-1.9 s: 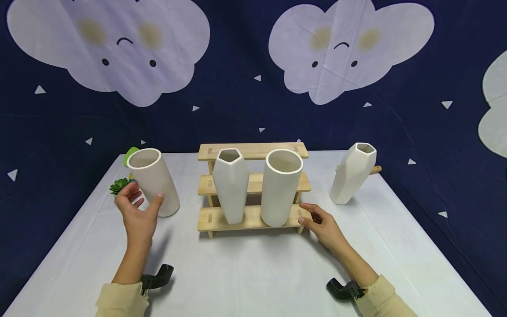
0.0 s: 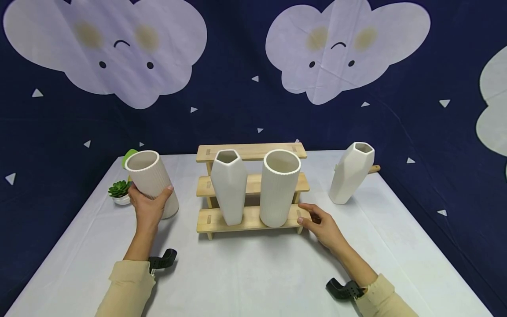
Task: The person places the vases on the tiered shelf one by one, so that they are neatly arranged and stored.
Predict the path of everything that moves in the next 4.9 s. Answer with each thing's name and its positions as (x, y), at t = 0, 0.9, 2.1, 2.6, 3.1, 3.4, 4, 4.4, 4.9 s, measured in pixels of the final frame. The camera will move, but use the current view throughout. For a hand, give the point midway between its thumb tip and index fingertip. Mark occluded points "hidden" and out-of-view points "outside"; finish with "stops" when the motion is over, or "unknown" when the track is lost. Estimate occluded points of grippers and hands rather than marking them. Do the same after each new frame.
white ribbed cylindrical vase: (153, 183) (152, 183) (149, 178) (147, 169) (149, 158) (154, 149) (165, 131) (176, 119) (192, 112)
left hand: (153, 184) (154, 185) (152, 177) (152, 167) (155, 156) (160, 147) (171, 129) (182, 117) (196, 110)

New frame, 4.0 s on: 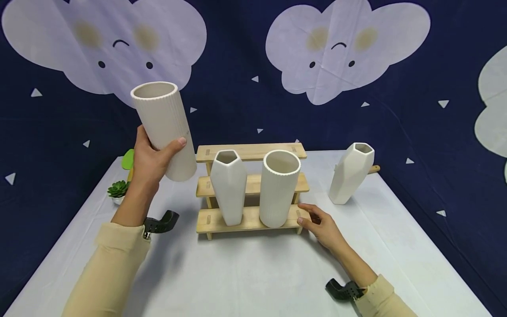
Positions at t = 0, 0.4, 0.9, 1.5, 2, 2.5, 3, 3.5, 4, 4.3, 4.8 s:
white ribbed cylindrical vase: (165, 131) (176, 119) (191, 112) (206, 110) (218, 110) (223, 111) stops
left hand: (171, 129) (182, 118) (196, 110) (211, 107) (221, 110) (226, 112) (228, 113) (228, 113) (226, 113) (225, 111) (218, 111)

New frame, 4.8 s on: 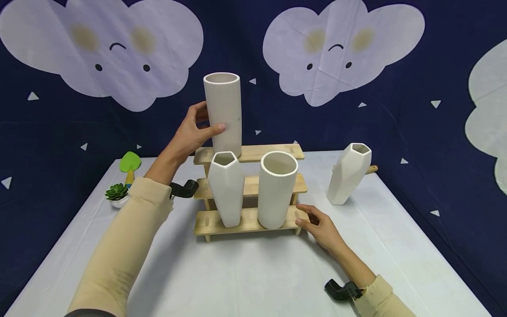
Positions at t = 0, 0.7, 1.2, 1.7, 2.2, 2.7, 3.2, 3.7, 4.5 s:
left hand: (216, 114) (198, 120) (192, 134) (191, 152) (192, 171) (199, 188) (196, 198) (201, 209) (204, 216)

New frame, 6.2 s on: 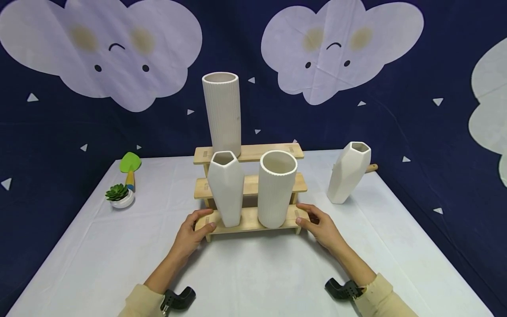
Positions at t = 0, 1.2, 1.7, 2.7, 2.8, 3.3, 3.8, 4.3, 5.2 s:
right hand: (297, 213) (301, 210) (311, 204) (336, 199) (338, 198) (350, 195) (356, 193) (356, 187) (351, 182)

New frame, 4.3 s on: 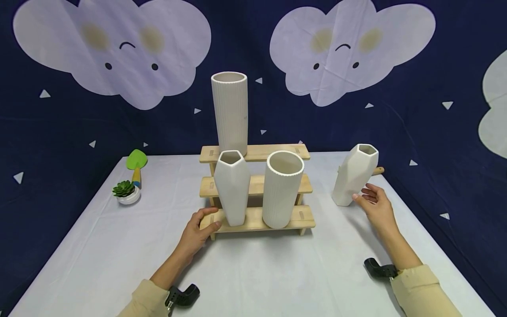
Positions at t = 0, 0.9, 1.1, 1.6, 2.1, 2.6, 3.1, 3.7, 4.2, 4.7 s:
white faceted vase: (355, 175) (355, 175) (355, 175) (355, 175) (355, 174) (356, 175) (356, 175) (359, 170) (361, 162) (360, 153)
right hand: (362, 189) (358, 184) (357, 183) (354, 180) (354, 179) (354, 179) (354, 180) (355, 174) (355, 167) (353, 159)

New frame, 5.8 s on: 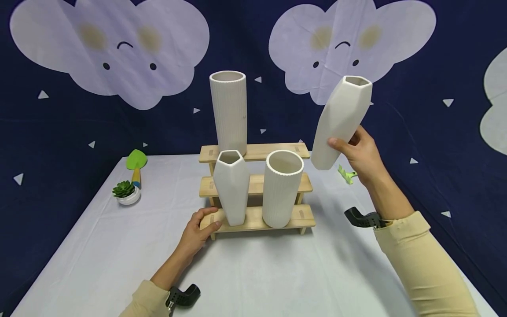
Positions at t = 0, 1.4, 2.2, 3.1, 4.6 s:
white faceted vase: (341, 122) (302, 109) (287, 109) (282, 110) (282, 109)
right hand: (333, 130) (297, 118) (284, 119) (280, 120) (310, 140)

